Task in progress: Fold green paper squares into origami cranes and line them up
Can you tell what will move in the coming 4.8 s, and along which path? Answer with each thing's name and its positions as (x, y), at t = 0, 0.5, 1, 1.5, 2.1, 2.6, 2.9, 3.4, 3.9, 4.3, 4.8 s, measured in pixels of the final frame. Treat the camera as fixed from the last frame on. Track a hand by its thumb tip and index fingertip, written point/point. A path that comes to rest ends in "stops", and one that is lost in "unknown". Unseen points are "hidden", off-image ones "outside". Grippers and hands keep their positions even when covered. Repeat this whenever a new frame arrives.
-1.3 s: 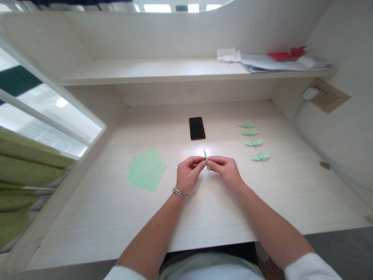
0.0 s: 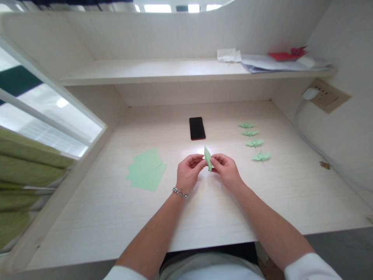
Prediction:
left hand: (207, 162)/(203, 157) (207, 162)/(204, 161) (207, 163)/(204, 161) (207, 163)/(205, 161) (207, 163)/(205, 161) (207, 163)/(206, 161) (208, 164)/(207, 162) (208, 165)/(208, 161) (208, 165)/(212, 162) (210, 167)/(216, 160) (210, 165)/(208, 161)

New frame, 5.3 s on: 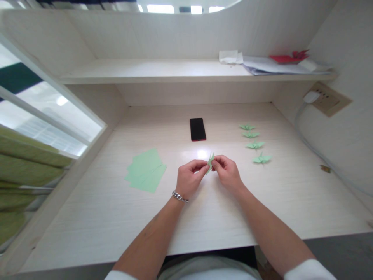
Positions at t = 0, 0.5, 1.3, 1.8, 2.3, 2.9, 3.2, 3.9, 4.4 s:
partly folded green origami paper: (210, 162) (210, 164) (208, 165) (207, 165) (206, 167) (209, 171) stops

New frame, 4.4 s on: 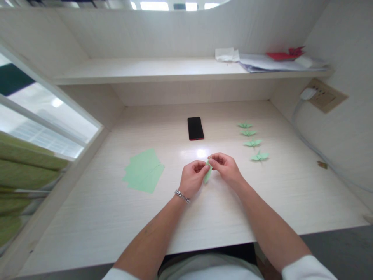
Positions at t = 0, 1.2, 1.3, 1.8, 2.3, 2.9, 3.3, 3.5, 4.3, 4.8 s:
partly folded green origami paper: (209, 170) (209, 172) (209, 172) (211, 173) (204, 164) (204, 168) (206, 168) (205, 167) (207, 172) (209, 171)
left hand: (212, 166)/(210, 167) (212, 167)/(210, 168) (213, 167)/(211, 168) (214, 168)/(212, 169) (205, 162)/(203, 161) (207, 166)/(205, 167) (206, 163)/(203, 167) (203, 161)/(201, 164) (208, 170)/(207, 169) (211, 169)/(209, 170)
right hand: (209, 161)/(209, 160) (209, 164)/(212, 166) (209, 163)/(212, 165) (211, 160)/(212, 163) (205, 167)/(208, 171) (205, 170)/(208, 171) (206, 165)/(208, 167) (205, 165)/(208, 168) (211, 165)/(213, 152) (215, 155)/(214, 152)

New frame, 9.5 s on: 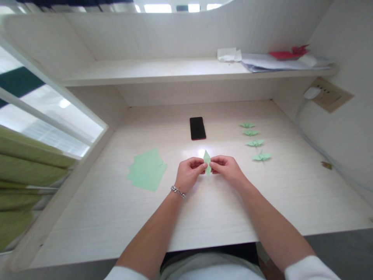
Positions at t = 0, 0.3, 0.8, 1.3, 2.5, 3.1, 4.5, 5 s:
partly folded green origami paper: (207, 163) (209, 164) (209, 170) (209, 168) (209, 163) (210, 164) (205, 161) (206, 162)
left hand: (209, 166)/(206, 163) (209, 168)/(207, 165) (208, 169)/(207, 166) (209, 169)/(206, 163) (211, 168)/(208, 165) (210, 165)/(209, 166) (206, 164)/(201, 155) (206, 162)/(200, 158)

